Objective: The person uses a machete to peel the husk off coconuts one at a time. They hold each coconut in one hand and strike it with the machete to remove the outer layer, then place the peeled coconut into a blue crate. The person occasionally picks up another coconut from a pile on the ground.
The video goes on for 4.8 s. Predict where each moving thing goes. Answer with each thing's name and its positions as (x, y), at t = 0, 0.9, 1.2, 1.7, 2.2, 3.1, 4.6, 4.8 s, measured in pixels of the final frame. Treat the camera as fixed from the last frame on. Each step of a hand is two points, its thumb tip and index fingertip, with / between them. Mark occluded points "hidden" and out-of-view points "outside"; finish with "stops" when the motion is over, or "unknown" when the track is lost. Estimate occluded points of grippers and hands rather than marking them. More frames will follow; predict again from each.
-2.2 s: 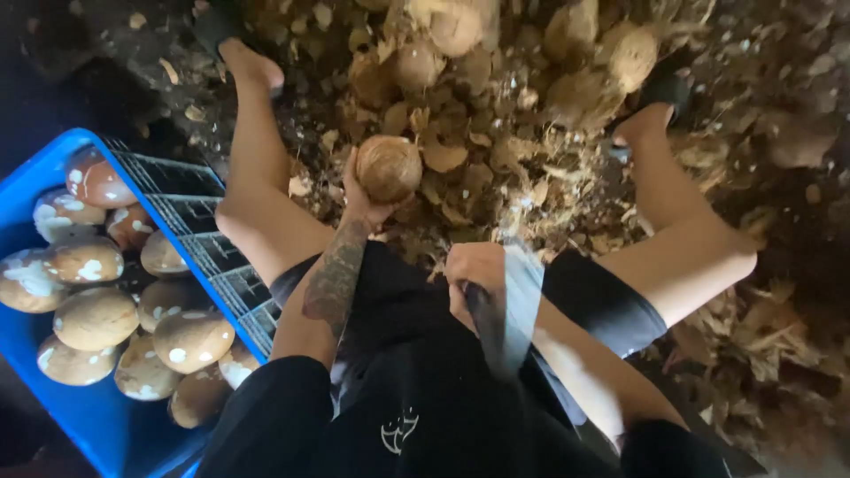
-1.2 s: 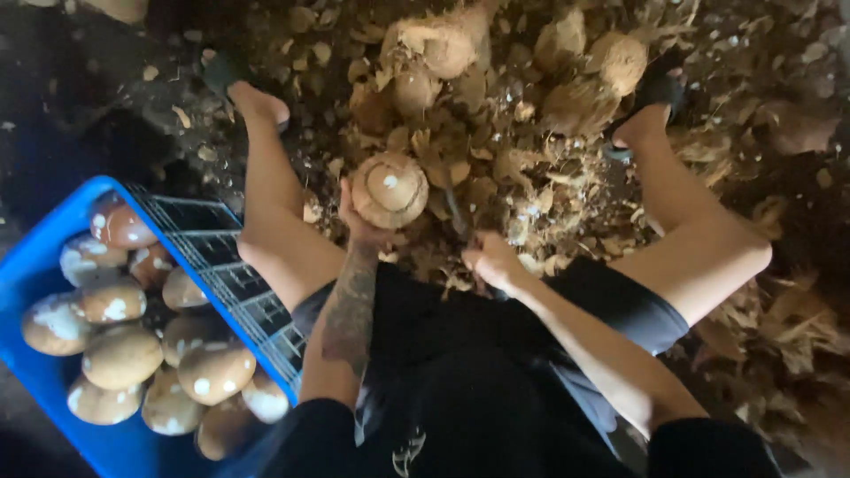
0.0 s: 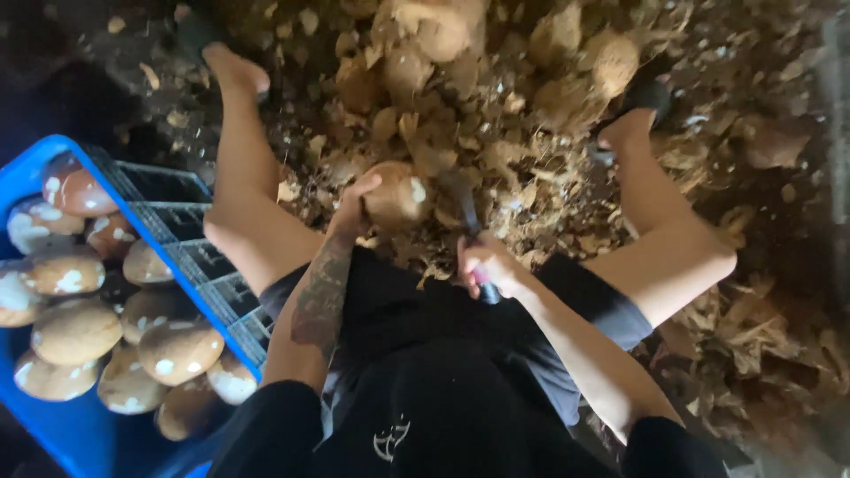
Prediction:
curved machete: (469, 219) (600, 270) (562, 257) (510, 240) (467, 225) (445, 194) (471, 167) (465, 221)
tan coconut with white spots: (396, 194) (380, 184) (373, 181) (379, 178) (384, 177) (380, 175) stops
left hand: (384, 167)/(394, 157) (353, 154)/(380, 163) (328, 159)/(364, 146) (350, 155)/(370, 152) (360, 159)/(374, 160) (336, 153)/(377, 150) (352, 154)/(374, 159) (352, 153)/(367, 156)
right hand: (463, 267)/(465, 269) (457, 267)/(460, 268) (462, 269)/(467, 279) (441, 264)/(445, 278) (435, 252)/(435, 248) (453, 256)/(453, 254) (450, 266)/(449, 269) (443, 243)/(442, 248)

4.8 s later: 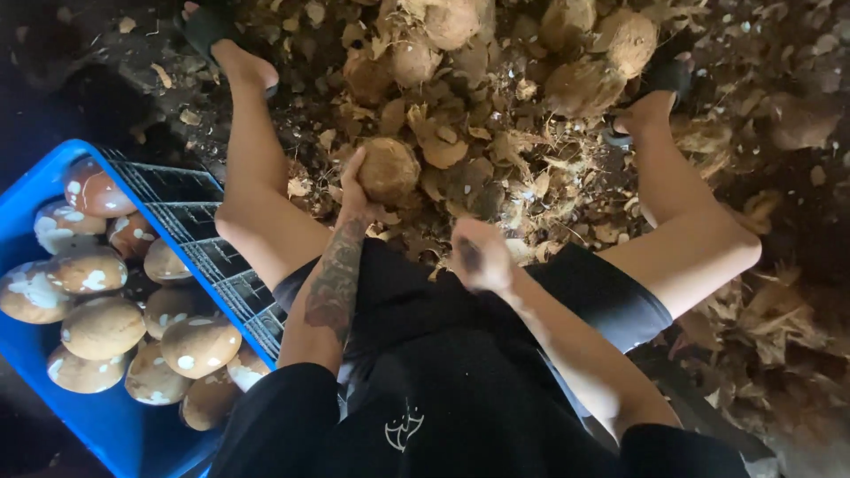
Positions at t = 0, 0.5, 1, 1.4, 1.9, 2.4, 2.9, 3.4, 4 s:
curved machete: (475, 212) (595, 274) (512, 185) (438, 204) (447, 219) (426, 199) (517, 171) (455, 173) (452, 192)
tan coconut with white spots: (386, 170) (391, 180) (376, 168) (384, 180) (378, 171) (384, 171) (367, 165) (382, 162) (386, 167)
left hand: (361, 145)/(375, 148) (364, 145)/(391, 157) (341, 144)/(374, 143) (341, 151)/(377, 147) (346, 136)/(384, 139) (352, 145)/(376, 147) (337, 148)/(364, 137) (307, 157)/(367, 127) (347, 137)/(385, 135)
right hand: (453, 235)/(452, 240) (469, 253)/(473, 260) (465, 256)/(469, 256) (459, 267)/(459, 272) (453, 258)/(454, 262) (449, 260)/(448, 251) (444, 287)/(448, 293) (472, 247)/(469, 244) (462, 259)/(463, 268)

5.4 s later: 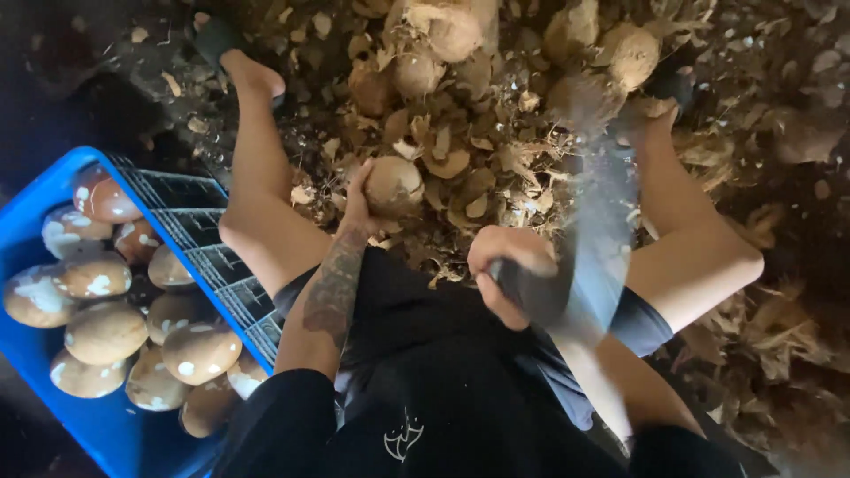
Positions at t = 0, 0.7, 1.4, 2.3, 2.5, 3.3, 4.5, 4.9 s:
curved machete: (591, 259) (600, 343) (441, 210) (478, 169) (545, 301) (428, 215) (476, 224) (430, 213)
left hand: (366, 157)/(388, 167) (379, 165)/(393, 168) (371, 160)/(393, 165) (360, 152)/(382, 150) (368, 147)/(352, 183) (368, 157)/(388, 158) (368, 148)/(367, 169) (349, 154)/(376, 145)
right hand: (473, 273)/(472, 277) (472, 273)/(467, 268) (469, 267)/(473, 274) (467, 262)/(473, 272) (457, 280)/(467, 277) (449, 275)/(451, 274) (447, 261)/(454, 268) (433, 284)/(436, 281)

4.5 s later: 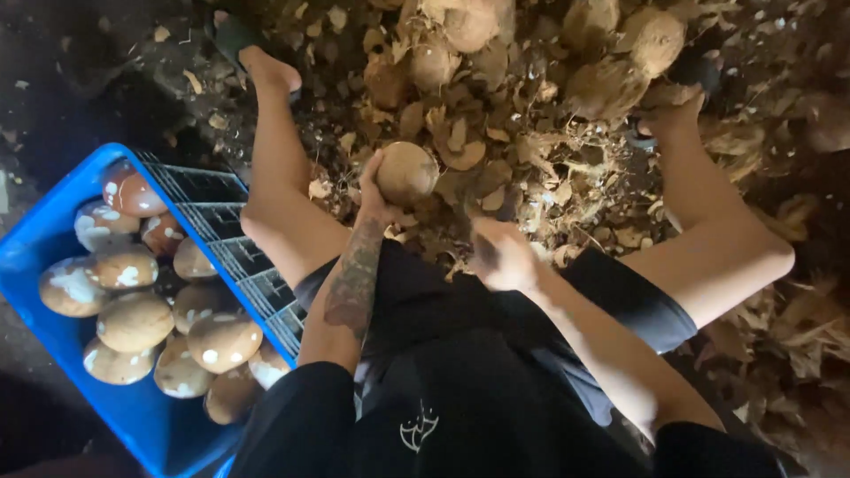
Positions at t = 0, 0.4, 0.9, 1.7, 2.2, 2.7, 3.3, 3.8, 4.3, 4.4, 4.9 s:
curved machete: (489, 219) (442, 209) (444, 222) (601, 222) (504, 149) (438, 206) (638, 322) (451, 205) (671, 343) (488, 228) (651, 309)
left hand: (381, 146)/(380, 168) (362, 152)/(389, 142) (362, 152)/(395, 147) (372, 142)/(391, 155) (368, 141)/(391, 141) (364, 152)/(391, 146) (372, 160)/(390, 151) (384, 138)/(411, 135) (381, 157)/(396, 161) (384, 151)/(395, 158) (381, 158)/(402, 163)
right hand: (460, 257)/(467, 264) (446, 279)/(448, 277) (448, 303)/(464, 304) (470, 265)/(485, 272) (484, 243)/(479, 244) (462, 277)/(464, 273) (455, 291)/(455, 302) (465, 269)/(464, 271) (493, 267)/(495, 266) (478, 255)/(475, 257) (495, 263)/(496, 263)

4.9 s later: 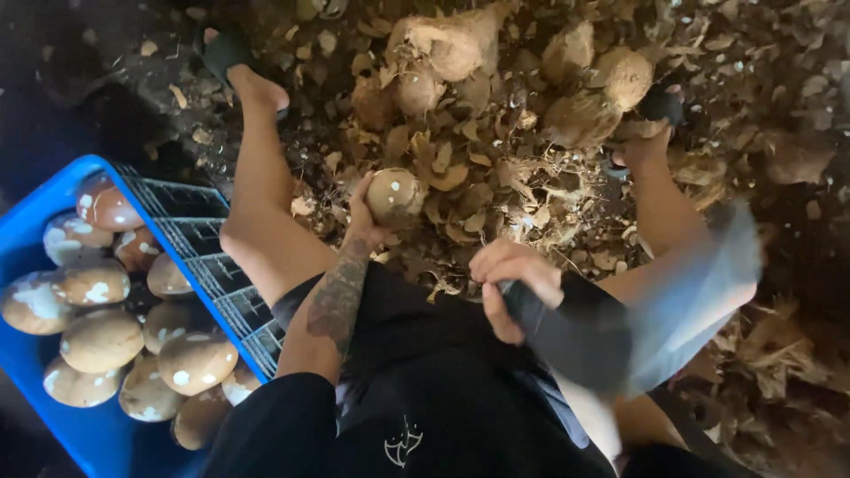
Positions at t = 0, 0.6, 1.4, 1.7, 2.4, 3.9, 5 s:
curved machete: (631, 332) (585, 252) (439, 236) (499, 170) (477, 207) (547, 224) (470, 197)
left hand: (371, 173)/(391, 178) (362, 167)/(384, 168) (363, 166)/(389, 167) (364, 171)/(393, 170) (337, 169)/(378, 160) (376, 176)/(399, 187) (363, 181)/(409, 169)
right hand: (482, 283)/(483, 282) (471, 279)/(474, 279) (450, 280)/(452, 286) (460, 266)/(463, 273) (451, 252)/(456, 257) (463, 287)/(477, 288) (469, 242)/(475, 224)

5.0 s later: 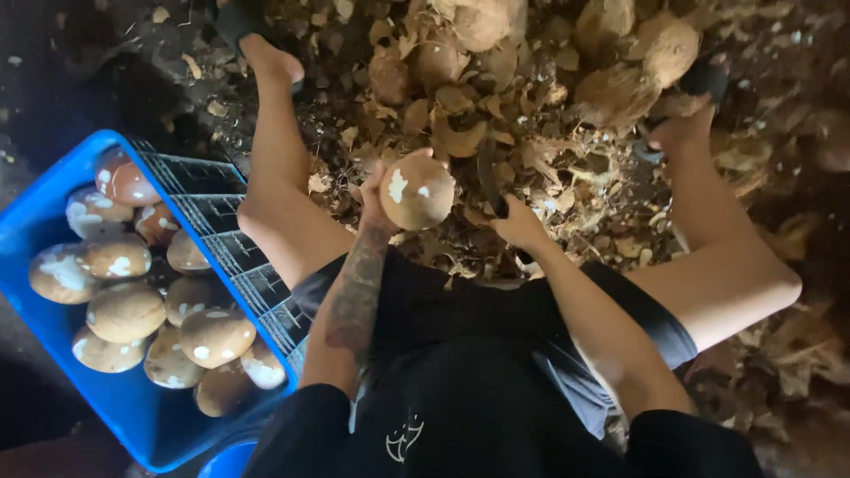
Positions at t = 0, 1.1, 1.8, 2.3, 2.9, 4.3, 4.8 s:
curved machete: (490, 179) hidden (417, 262) (417, 262) (519, 191) outside (838, 135)
tan coconut with white spots: (417, 193) (259, 221) (166, 300) stops
brown fibrous coconut: (616, 94) (616, 94) (616, 94) (616, 94) (616, 94) (612, 97) (580, 102)
left hand: (379, 161)/(427, 148) (200, 148)/(216, 140) (176, 291)/(151, 269) (234, 153)/(237, 109) (411, 180)/(411, 178) (619, 128)/(581, 76) (586, 107)/(551, 80)
right hand: (487, 226)/(494, 207) (262, 206)/(281, 148) (225, 280)/(181, 261) (353, 77)/(352, 76) (531, 247)/(538, 221) (647, 138)/(651, 128) (681, 130)/(686, 134)

